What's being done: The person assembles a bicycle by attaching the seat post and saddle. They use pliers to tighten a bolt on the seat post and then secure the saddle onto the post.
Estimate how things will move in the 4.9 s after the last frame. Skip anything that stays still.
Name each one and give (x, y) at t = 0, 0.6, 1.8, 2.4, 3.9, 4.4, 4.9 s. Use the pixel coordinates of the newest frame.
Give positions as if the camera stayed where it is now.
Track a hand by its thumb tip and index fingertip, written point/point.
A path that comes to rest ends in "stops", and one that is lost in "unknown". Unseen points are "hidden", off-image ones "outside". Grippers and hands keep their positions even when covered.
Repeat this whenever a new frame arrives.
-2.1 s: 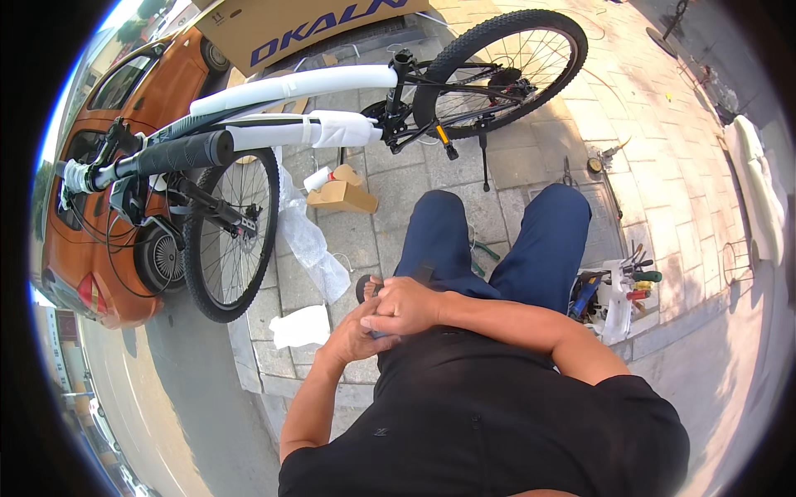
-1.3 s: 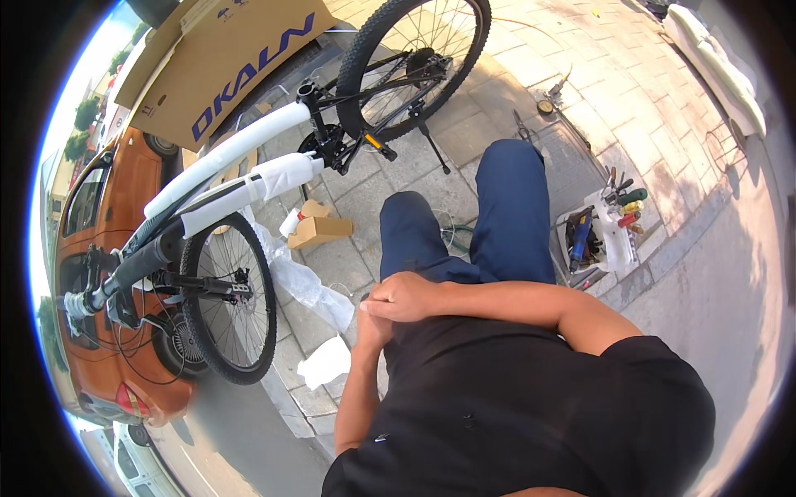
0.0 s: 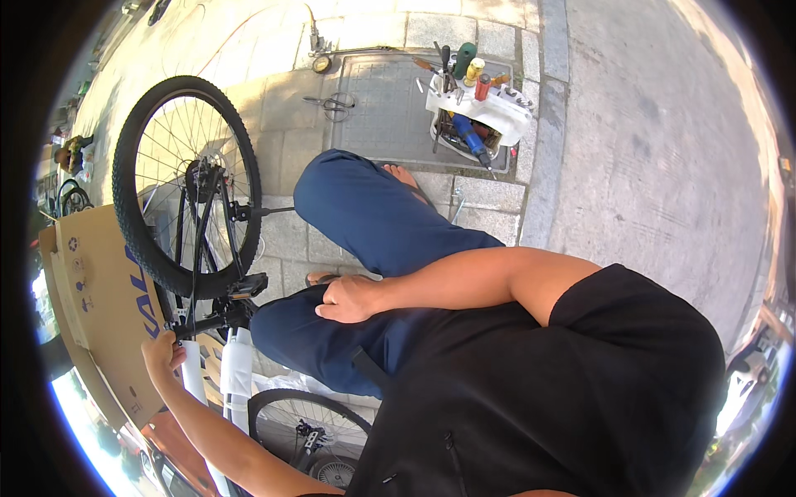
green-handled pliers: (377, 240) (377, 240) (377, 240) (377, 240) (384, 241) (300, 234) (464, 174)
left hand: (170, 334)/(170, 337) (166, 333)/(168, 342) (167, 329)/(174, 339) (169, 335)/(174, 343) (163, 334)/(170, 325) (151, 327)/(158, 323) (164, 331)/(164, 330)
right hand: (319, 309)/(343, 312) (428, 188)/(441, 207) (347, 180)/(352, 168) (389, 220)/(388, 212) (396, 246)/(405, 235) (310, 257)/(338, 253) (469, 194)/(482, 193)

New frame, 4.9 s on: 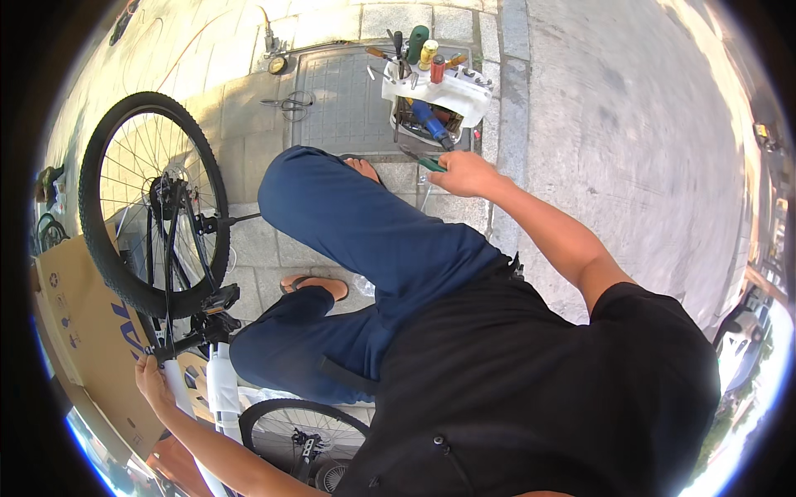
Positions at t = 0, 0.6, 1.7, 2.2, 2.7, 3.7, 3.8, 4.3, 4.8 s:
green-handled pliers: (425, 160) (404, 190) (404, 190) (404, 190) (404, 190) (418, 186) (410, 182) (350, 99) (233, 184)
metal rod tool with reddish-brown end: hidden hidden hidden hidden (305, 207) (207, 359) (196, 364) (153, 352) (154, 339)
left hand: (147, 356)/(147, 355) (152, 371)/(148, 365) (154, 379)/(148, 371) (154, 373)/(149, 367) (216, 275)/(203, 263) (212, 351)/(196, 343) (207, 350)/(189, 344) (165, 336)/(152, 329) (163, 320)/(147, 308)
right hand: (432, 180)/(446, 177) (434, 114)/(440, 115) (439, 113)/(444, 123) (436, 123)/(448, 132) (334, 216)/(332, 209) (413, 207)/(422, 194) (405, 199)/(410, 203) (366, 86)/(344, 113) (246, 178)/(247, 192)

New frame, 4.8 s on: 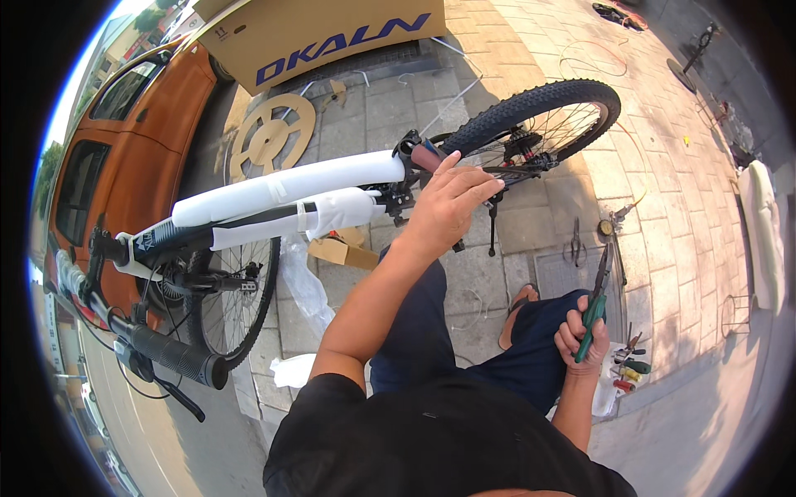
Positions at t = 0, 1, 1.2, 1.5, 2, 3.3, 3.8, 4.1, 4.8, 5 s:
green-handled pliers: (596, 302) (536, 286) (529, 285) (533, 256) (547, 212) (519, 217) (554, 213) (539, 219) (529, 217) (523, 216)
left hand: (474, 190)/(499, 181) (479, 194)/(503, 183) (480, 187)/(504, 176) (480, 182)/(505, 169) (474, 178)/(499, 164) (476, 177)/(497, 170) (474, 177)/(496, 168) (465, 176)/(483, 169) (473, 183)/(494, 182) (475, 180)/(493, 180)
right hand: (604, 320)/(583, 305) (540, 305)/(520, 295) (530, 303)/(509, 287) (504, 277)/(505, 251) (498, 215)/(514, 206) (479, 234)/(493, 228) (505, 211)/(520, 204) (490, 220)/(504, 213) (488, 228)/(503, 220) (481, 230)/(495, 224)

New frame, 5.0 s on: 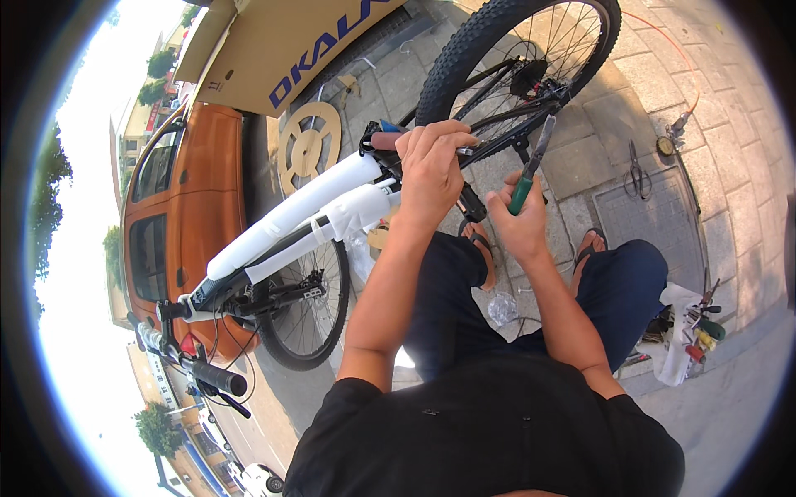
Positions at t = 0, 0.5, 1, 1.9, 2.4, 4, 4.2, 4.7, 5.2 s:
green-handled pliers: (530, 169) (469, 165) (475, 167) (478, 150) (547, 166) (524, 163) (523, 163) (516, 157) (628, 192)
left hand: (453, 149)/(470, 142) (444, 151)/(456, 141) (449, 142)/(463, 126) (451, 135)/(447, 122) (448, 134)/(441, 126) (451, 143)/(469, 127) (451, 145)/(469, 129) (448, 144)/(465, 127) (447, 141)/(458, 128)
right hand: (488, 196)/(505, 184) (456, 196)/(475, 176) (456, 192)/(475, 179) (460, 185)/(476, 169) (498, 160)/(512, 154) (487, 188)/(497, 188) (485, 189)/(496, 187) (471, 189)/(488, 182) (520, 154)/(534, 156)

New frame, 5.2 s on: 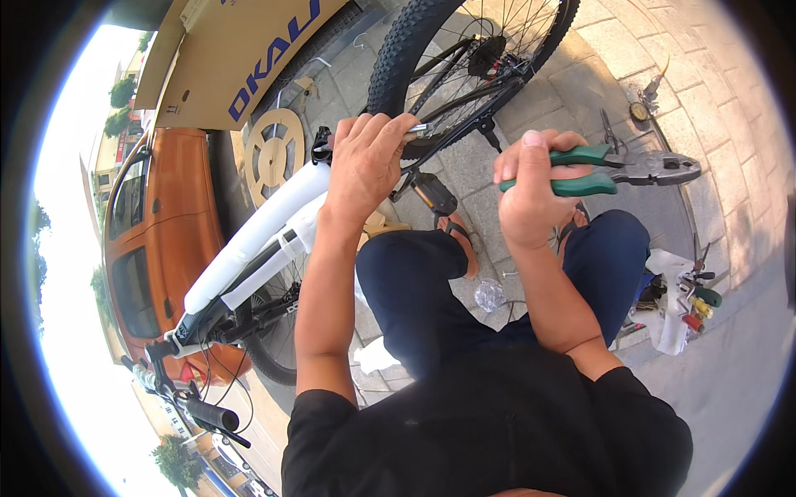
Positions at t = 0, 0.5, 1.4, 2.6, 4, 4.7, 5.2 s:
green-handled pliers: (607, 170) (501, 143) (481, 147) (492, 148) (493, 140) (484, 144) (472, 153)
left hand: (403, 137)/(413, 122) (404, 136)/(414, 122) (399, 140)/(415, 123) (404, 135)/(412, 122) (397, 134)/(406, 120) (393, 150)/(410, 134) (394, 150)/(409, 137)
right hand: (482, 141)/(499, 142) (453, 177)/(467, 172) (441, 184)/(453, 181) (448, 182)/(463, 173) (454, 175)/(471, 169) (444, 181)/(459, 173) (431, 189)/(448, 182)

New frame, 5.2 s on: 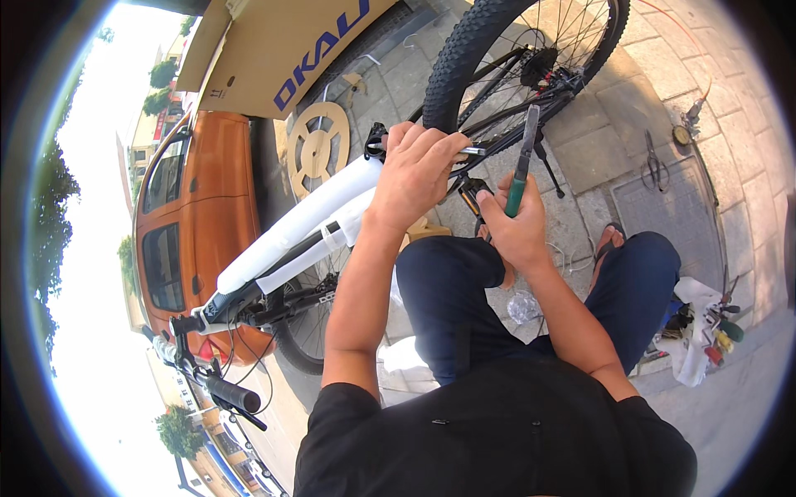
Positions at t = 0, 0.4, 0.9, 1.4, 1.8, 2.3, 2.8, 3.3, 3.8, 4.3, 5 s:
green-handled pliers: (522, 164) (672, 218) (557, 161) (542, 163) (534, 165) (480, 183) (557, 194) (528, 219) (513, 219) (507, 215) (503, 208)
metal rod tool with reddish-brown end: (433, 147) (434, 147) (439, 150) (433, 152) (429, 155) (423, 162) (423, 166) (424, 174) (418, 174) (417, 173) (424, 169)
left hand: (449, 154)/(465, 142) (448, 155)/(463, 142) (456, 157)/(471, 147) (451, 162)/(467, 152) (447, 168)/(461, 159) (443, 175)/(457, 164) (437, 180)/(455, 172) (437, 188)/(453, 180) (435, 193)/(449, 183) (441, 190)/(451, 182) (445, 186)/(457, 177)
right hand: (480, 196)/(497, 191) (557, 167)/(570, 171) (504, 186)/(522, 181) (494, 192)/(510, 186) (490, 194)/(505, 191) (470, 197)/(491, 189) (497, 207)/(517, 199) (485, 217)/(504, 213) (475, 226)/(496, 216) (476, 221)/(497, 216) (474, 221)/(496, 209)

